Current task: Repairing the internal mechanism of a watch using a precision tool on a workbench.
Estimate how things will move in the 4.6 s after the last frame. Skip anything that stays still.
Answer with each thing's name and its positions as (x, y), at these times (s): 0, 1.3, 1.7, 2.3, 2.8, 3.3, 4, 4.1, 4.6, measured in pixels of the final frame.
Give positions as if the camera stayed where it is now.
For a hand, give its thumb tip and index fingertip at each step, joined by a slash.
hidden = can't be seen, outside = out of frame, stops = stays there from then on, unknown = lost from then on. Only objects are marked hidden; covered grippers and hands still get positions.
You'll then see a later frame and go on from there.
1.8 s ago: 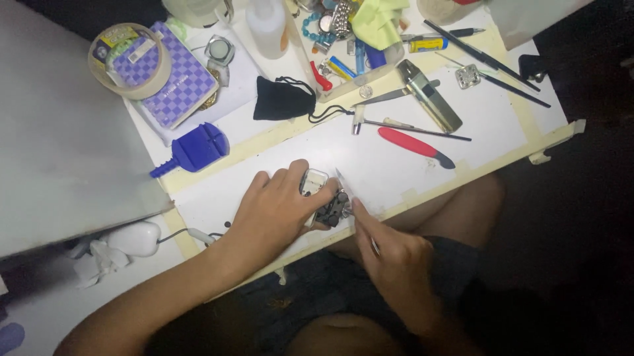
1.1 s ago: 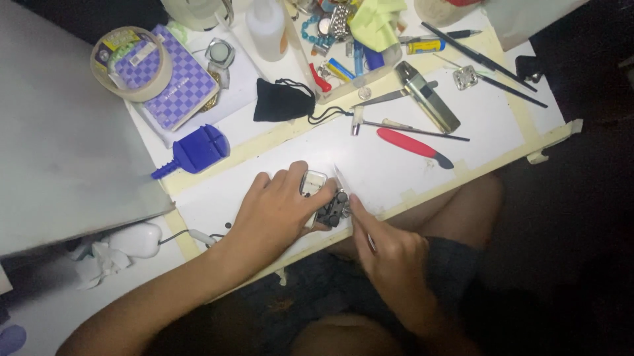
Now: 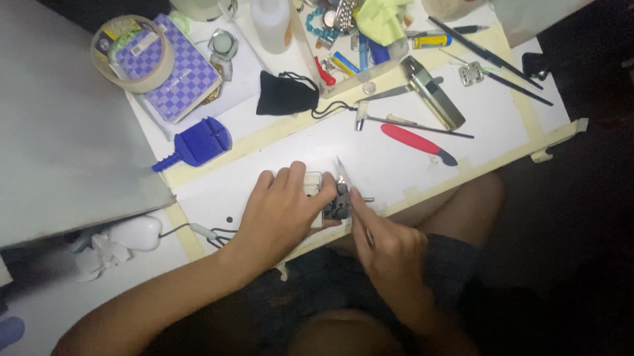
left hand: (341, 217)/(324, 178) (303, 187)/(322, 177) (302, 188)/(321, 177) (300, 187)/(322, 178) (302, 185)/(322, 177) (304, 190)/(325, 177) (329, 200)/(323, 177) (301, 188)/(324, 178) (306, 189)/(323, 178)

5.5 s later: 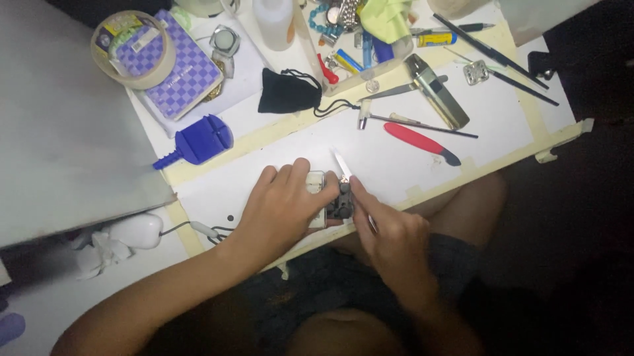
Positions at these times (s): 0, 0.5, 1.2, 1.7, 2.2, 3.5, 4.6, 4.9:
pointed metal nail file: (354, 191) (359, 203) (356, 196) (362, 207) (355, 194) (358, 202) (356, 201) (355, 197)
left hand: (312, 189)/(327, 178) (311, 190)/(326, 177) (337, 205)/(329, 177) (314, 190)/(328, 176) (345, 219)/(329, 177) (337, 215)/(328, 179) (339, 222)/(328, 179) (337, 222)/(328, 179)
right hand: (359, 209)/(353, 180) (362, 220)/(357, 194) (360, 213)/(356, 187) (365, 220)/(360, 196) (358, 210)/(354, 186) (362, 218)/(357, 192) (361, 217)/(357, 191) (357, 212)/(356, 186)

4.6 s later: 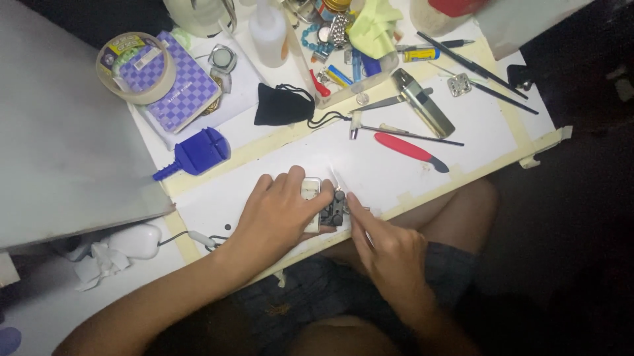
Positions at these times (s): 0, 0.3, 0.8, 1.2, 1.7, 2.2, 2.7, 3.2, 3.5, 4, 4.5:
small white and black vise-like mechanism: (322, 206) (322, 205) (323, 205) (321, 202) (323, 201) (323, 202) (320, 192) (319, 187) stops
pointed metal nail file: (351, 206) (349, 202) (357, 213) (354, 208) (349, 201) (349, 196) (376, 174) (368, 160) (368, 151) stops
left hand: (334, 227)/(323, 185) (333, 227)/(324, 185) (339, 227)/(324, 186) (293, 192)/(322, 181) (295, 196)/(324, 179) (296, 195)/(323, 180) (314, 206)/(328, 176) (296, 188)/(325, 170) (290, 184)/(328, 171) (291, 186)/(329, 173) (310, 189)/(325, 169)
right hand: (356, 221)/(351, 197) (352, 217)/(350, 191) (359, 227)/(354, 202) (357, 224)/(353, 199) (353, 216)/(348, 190) (352, 210)/(350, 187) (379, 190)/(376, 166) (367, 180)/(366, 159) (346, 182)/(341, 178) (347, 161)/(353, 184) (340, 170)/(353, 190)

